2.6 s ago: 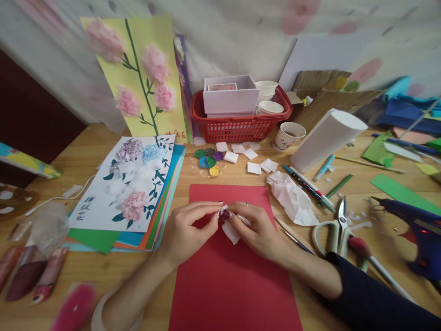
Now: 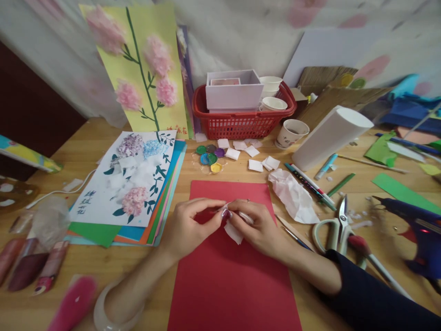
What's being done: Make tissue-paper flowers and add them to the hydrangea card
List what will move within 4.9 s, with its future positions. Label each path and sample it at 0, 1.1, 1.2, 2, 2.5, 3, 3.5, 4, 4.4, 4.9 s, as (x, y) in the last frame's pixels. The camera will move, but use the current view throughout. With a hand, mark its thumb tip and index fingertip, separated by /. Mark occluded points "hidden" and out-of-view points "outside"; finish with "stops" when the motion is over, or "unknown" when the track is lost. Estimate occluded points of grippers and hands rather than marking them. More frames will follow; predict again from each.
bunch of white tissue squares: (236, 230) (242, 230) (243, 232) (243, 231) (242, 232) (243, 232) (244, 228) (243, 227) (243, 224) (236, 219)
white tissue square: (225, 211) (206, 191) (215, 196) (223, 219) (224, 219) (224, 215) (222, 205) (215, 199) (217, 204) (135, 169)
left hand: (219, 211)/(226, 206) (207, 192)/(201, 191) (213, 199)/(207, 200) (225, 223)/(216, 227) (226, 223)/(217, 225) (229, 225)/(216, 213) (215, 198)/(211, 198) (207, 191)/(208, 192) (215, 199)/(216, 201) (145, 169)/(142, 160)
right hand: (230, 212)/(222, 217) (230, 215)/(233, 229) (231, 218)/(230, 227) (228, 222)/(226, 227) (229, 223)/(227, 227) (230, 217)/(226, 223) (232, 210)/(227, 217) (230, 208)/(227, 215) (232, 206)/(228, 213) (227, 212)/(226, 216)

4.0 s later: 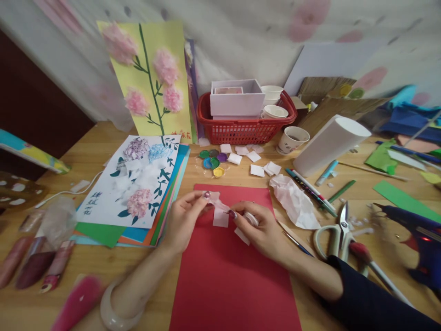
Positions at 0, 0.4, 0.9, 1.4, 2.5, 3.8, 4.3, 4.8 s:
bunch of white tissue squares: (245, 231) (245, 228) (238, 223) (253, 221) (246, 252) (243, 248) stops
white tissue square: (218, 202) (220, 208) (141, 172) hidden hidden hidden hidden hidden
white tissue square: (220, 219) (220, 219) (226, 213) (229, 207) (224, 240) stops
left hand: (210, 194)/(211, 195) (217, 203)/(218, 204) (150, 171)/(148, 163) (227, 206)/(232, 210) (241, 244)/(221, 235) (223, 230)/(222, 240) stops
right hand: (232, 212)/(229, 218) (234, 209)/(230, 217) (229, 215)/(228, 219) (234, 213)/(233, 217) (236, 238)/(233, 249) (230, 229)/(233, 244) stops

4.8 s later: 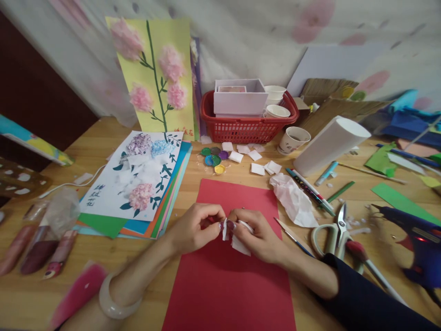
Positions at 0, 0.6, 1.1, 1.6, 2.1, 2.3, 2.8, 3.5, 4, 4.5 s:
bunch of white tissue squares: (241, 241) (241, 241) (241, 240) (241, 238) (245, 225) (244, 224) (241, 225) (246, 221) (252, 213) (244, 219)
white tissue square: (225, 230) (224, 230) (226, 231) (225, 225) (223, 209) (223, 210) (226, 213) (218, 192) (135, 158) hidden
left hand: (224, 225)/(222, 233) (223, 225)/(223, 233) (222, 225)/(225, 235) (221, 227)/(221, 232) (212, 209)/(212, 216) (211, 209)/(210, 214) (225, 214)/(226, 218) (200, 187)/(197, 184) (156, 169)/(154, 164) (232, 208)/(232, 210)
right hand: (228, 223)/(231, 237) (227, 224)/(232, 236) (228, 223)/(231, 235) (232, 221)/(233, 232) (239, 205)/(241, 216) (238, 204)/(239, 214) (233, 207)/(235, 217) (237, 201)/(240, 211) (247, 191)/(241, 197) (238, 193)/(233, 201)

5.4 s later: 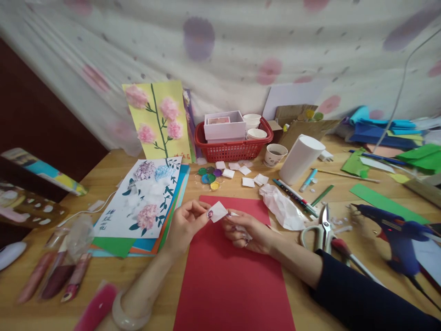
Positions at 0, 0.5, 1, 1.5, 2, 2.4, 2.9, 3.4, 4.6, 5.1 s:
bunch of white tissue squares: (240, 230) (237, 222) (238, 221) (237, 223) (238, 224) (238, 225) (241, 239) (238, 240) (237, 233) (239, 229)
white tissue square: (218, 211) (220, 216) (221, 217) (221, 219) (216, 217) (206, 206) (222, 237) (224, 239) (219, 231) (222, 225)
left hand: (211, 213)/(204, 217) (213, 221)/(216, 225) (213, 218)/(217, 214) (212, 219)/(208, 211) (206, 211)/(211, 208) (201, 202)/(199, 206) (225, 236)/(213, 237) (230, 244)/(217, 243) (216, 225)/(214, 234) (217, 220)/(212, 220)
right hand: (226, 219)/(228, 220) (224, 218)/(226, 223) (224, 218)/(224, 223) (222, 218)/(225, 227) (224, 218)/(225, 226) (224, 224)/(230, 224) (230, 235)/(231, 248) (225, 236)/(229, 248) (225, 229)/(228, 242) (228, 224)/(230, 237)

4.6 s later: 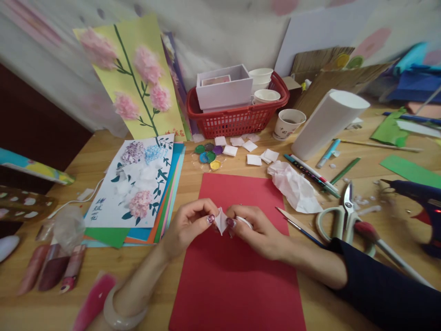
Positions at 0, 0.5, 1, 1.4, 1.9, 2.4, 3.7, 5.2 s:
bunch of white tissue squares: (243, 223) (245, 218) (246, 218) (244, 215) (237, 215) (244, 208) (246, 210) (245, 230)
white tissue square: (220, 222) (223, 214) (217, 207) (220, 211) (132, 181) hidden hidden hidden
left hand: (216, 215)/(213, 225) (216, 209)/(211, 208) (213, 198)/(211, 206) (217, 206)/(217, 209) (140, 176)/(138, 175) (218, 210)/(214, 202) (228, 217)/(219, 218) (225, 222)/(222, 232)
right hand: (227, 219)/(231, 234) (231, 213)/(233, 227) (230, 212)/(235, 227) (227, 209)/(230, 222) (228, 211)/(225, 208) (229, 205)/(230, 209) (226, 207)/(231, 213) (232, 228)/(233, 241)

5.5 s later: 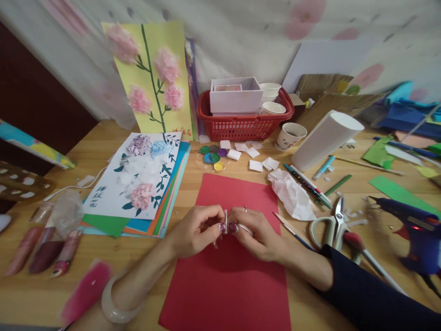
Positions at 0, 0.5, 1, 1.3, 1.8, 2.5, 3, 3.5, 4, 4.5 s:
bunch of white tissue squares: (245, 230) (244, 231) (244, 229) (244, 229) (240, 235) (243, 225) (247, 217) (241, 217) (249, 214) (244, 209)
white tissue square: (226, 222) (224, 221) (225, 219) (224, 219) (222, 223) (226, 223) (222, 209) (221, 203) (135, 164) hidden
left hand: (225, 226)/(221, 233) (222, 227)/(219, 233) (222, 226)/(219, 231) (224, 221)/(220, 230) (222, 219)/(213, 234) (222, 223)/(213, 234) (208, 200)/(206, 218) (215, 200)/(214, 213) (138, 169)/(138, 166) (240, 216)/(241, 205)
right hand: (234, 226)/(231, 237) (230, 228)/(229, 236) (232, 226)/(230, 235) (233, 227)/(228, 235) (232, 232)/(227, 241) (228, 222)/(234, 235) (237, 207)/(242, 222) (230, 205)/(233, 222) (241, 192)/(235, 211) (242, 185)/(231, 189)

